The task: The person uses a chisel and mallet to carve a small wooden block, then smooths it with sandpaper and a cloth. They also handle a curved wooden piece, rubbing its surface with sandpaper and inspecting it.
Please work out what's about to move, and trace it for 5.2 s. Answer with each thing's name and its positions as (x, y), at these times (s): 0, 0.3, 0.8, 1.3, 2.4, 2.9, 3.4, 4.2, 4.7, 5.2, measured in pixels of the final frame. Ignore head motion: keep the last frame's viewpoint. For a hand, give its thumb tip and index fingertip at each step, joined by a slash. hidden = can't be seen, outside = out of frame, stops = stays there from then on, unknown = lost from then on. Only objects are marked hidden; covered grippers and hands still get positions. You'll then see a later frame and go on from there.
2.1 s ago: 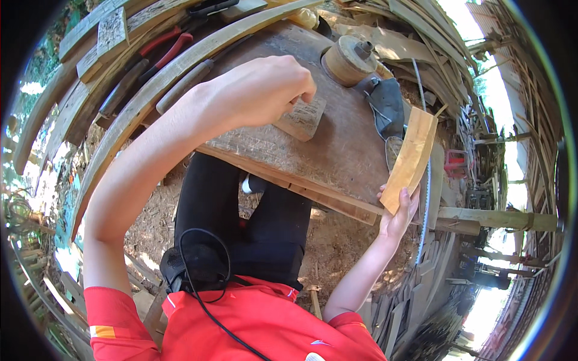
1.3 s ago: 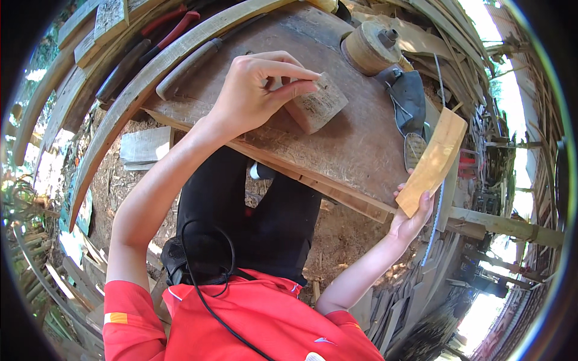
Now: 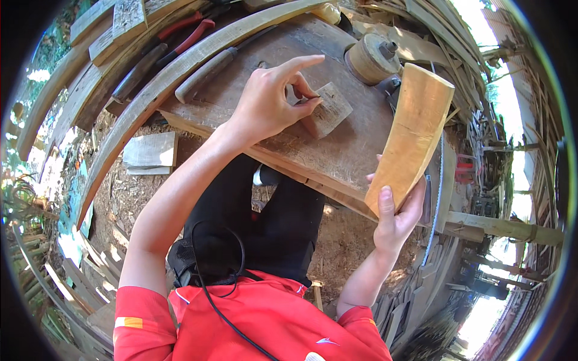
yellow wooden club mallet: (412, 140) (403, 138) (401, 138) (377, 140) (355, 128) (354, 129) (356, 129) (386, 148) (374, 145) (350, 133)
small dark-handled chisel: (294, 97) (295, 97) (297, 98) (297, 98) (284, 100) (282, 99) (286, 101) (291, 101) (294, 102) (288, 104)
left hand: (314, 101)/(326, 57) (314, 102)/(322, 45) (316, 102)/(323, 46) (316, 101)/(327, 68) (310, 100)/(313, 94) (309, 104)/(312, 97) (305, 105)/(320, 84) (308, 108)/(322, 55) (312, 108)/(324, 61) (314, 106)/(318, 100)
right hand: (380, 185)/(400, 160) (366, 186)/(388, 157) (367, 187)/(384, 159) (364, 178)/(375, 153) (358, 159)/(361, 140) (359, 161)/(361, 142) (357, 161)/(361, 142) (357, 198)/(385, 168) (357, 186)/(371, 161) (354, 165)/(364, 146)

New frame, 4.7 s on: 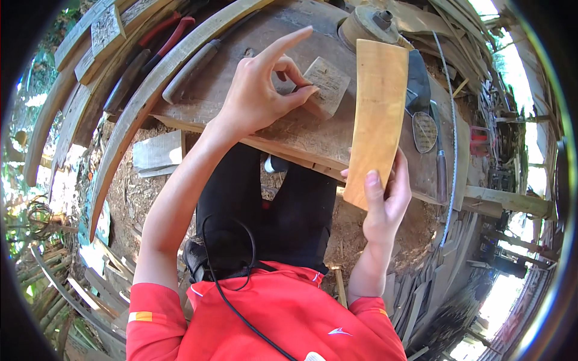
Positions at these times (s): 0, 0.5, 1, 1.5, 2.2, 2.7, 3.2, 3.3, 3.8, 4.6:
yellow wooden club mallet: (378, 122) (351, 111) (355, 113) (355, 113) (360, 112) (378, 110) (342, 119) (364, 111) (354, 111) (352, 108)
small dark-handled chisel: (286, 86) (281, 89) (265, 74) (266, 75) (275, 82) (279, 79) (280, 81) (279, 84) (268, 78) (277, 78)
left hand: (307, 89)/(311, 38) (308, 87)/(312, 80) (298, 73)/(305, 60) (297, 71)/(305, 59) (295, 79)/(305, 47) (297, 82)/(301, 30) (298, 85)/(302, 33) (299, 84)/(306, 44) (299, 78)/(301, 68) (309, 78)/(311, 68)
right hand: (364, 168)/(378, 139) (359, 145)/(369, 124) (362, 145)/(365, 125) (362, 145)/(365, 124) (368, 154)/(382, 126) (357, 174)/(385, 137) (349, 168)/(375, 131) (362, 160)/(384, 129) (366, 142)/(380, 119) (367, 140)/(376, 117)

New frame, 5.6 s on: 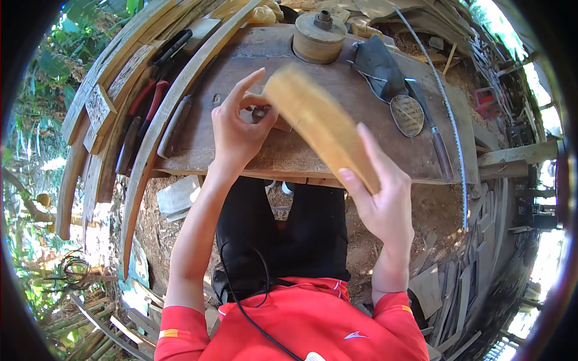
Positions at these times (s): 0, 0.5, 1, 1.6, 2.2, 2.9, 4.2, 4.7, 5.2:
yellow wooden club mallet: (323, 125) (322, 119) (324, 118) (323, 118) (338, 107) (318, 111) (355, 106) (351, 104) (334, 132)
small square wooden block: (280, 121) (280, 121) (280, 121) (280, 121) (280, 121) (280, 121) (288, 112) (285, 108) (285, 108)
small dark-handled chisel: (258, 113) (259, 114) (249, 114) (247, 112) (257, 109) (250, 116) (250, 121) (259, 122) (264, 125)
left hand: (277, 107)/(263, 69) (275, 106)/(260, 64) (273, 105)/(273, 95) (270, 103)/(270, 92) (275, 103)/(251, 59) (271, 107)/(273, 99) (272, 117)/(275, 108) (279, 118)/(275, 81) (283, 121)/(266, 73)
right hand: (349, 170)/(371, 126) (338, 173)/(360, 130) (343, 148)/(352, 116) (339, 148)/(349, 116) (349, 166)/(364, 131) (346, 138)/(353, 113) (279, 150)/(300, 108) (362, 140)/(389, 120) (356, 180)/(384, 149)

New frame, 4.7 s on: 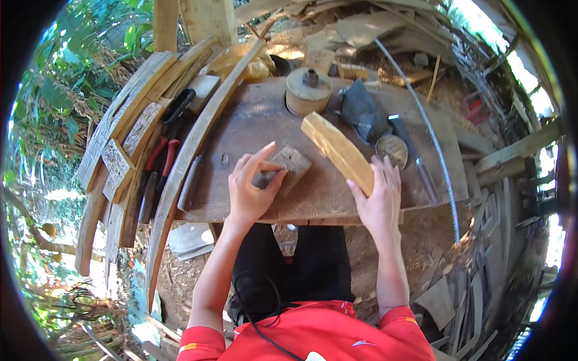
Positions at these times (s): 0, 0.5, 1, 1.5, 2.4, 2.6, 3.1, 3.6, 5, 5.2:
yellow wooden club mallet: (340, 152) (325, 183) (327, 188) (355, 155) (349, 157) (349, 157) (346, 155) (343, 148) (332, 187) (349, 161)
left hand: (279, 173)/(272, 143) (282, 175)/(264, 136) (280, 175)/(257, 132) (280, 172)/(281, 161) (277, 174)/(276, 170) (277, 173)/(276, 168) (282, 173)/(280, 169) stops
right hand: (351, 183)/(373, 162) (346, 221)/(368, 193) (353, 223)/(371, 200) (365, 191)/(382, 173) (278, 193)/(287, 160) (279, 192)/(288, 158) (344, 186)/(381, 156) (350, 179)/(373, 159) (354, 222)/(372, 193) (356, 195)/(373, 169)

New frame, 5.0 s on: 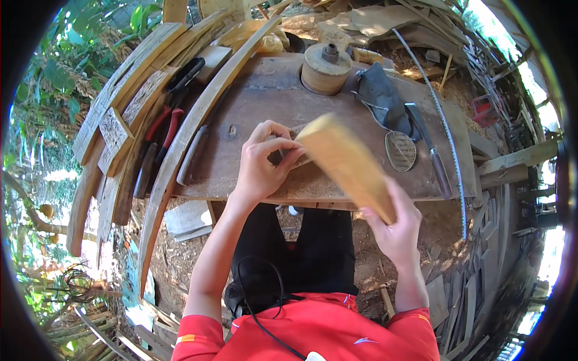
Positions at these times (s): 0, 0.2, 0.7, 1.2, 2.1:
yellow wooden club mallet: (349, 167) (367, 141) (365, 135) (365, 135) (340, 163)
small square wooden block: (298, 155) (298, 155) (307, 143) (303, 145) (295, 160)
right hand: (370, 205)/(390, 177) (373, 178)/(391, 152) (307, 169)/(314, 132) (306, 168)/(313, 134) (364, 201)/(385, 177)

